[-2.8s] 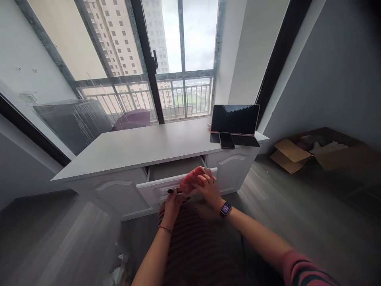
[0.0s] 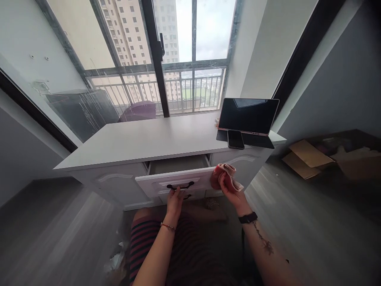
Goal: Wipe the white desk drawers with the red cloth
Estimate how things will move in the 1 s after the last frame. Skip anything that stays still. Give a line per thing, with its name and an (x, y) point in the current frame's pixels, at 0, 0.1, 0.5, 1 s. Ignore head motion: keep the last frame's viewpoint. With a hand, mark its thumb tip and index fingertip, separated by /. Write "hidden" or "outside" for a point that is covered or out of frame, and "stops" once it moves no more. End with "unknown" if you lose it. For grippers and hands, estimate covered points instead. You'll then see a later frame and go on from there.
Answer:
red cloth: (224, 176) (226, 177) (219, 212) (213, 215)
right hand: (226, 178)/(224, 169) (228, 178)/(226, 170) (221, 210)/(219, 207) (215, 214)/(214, 215)

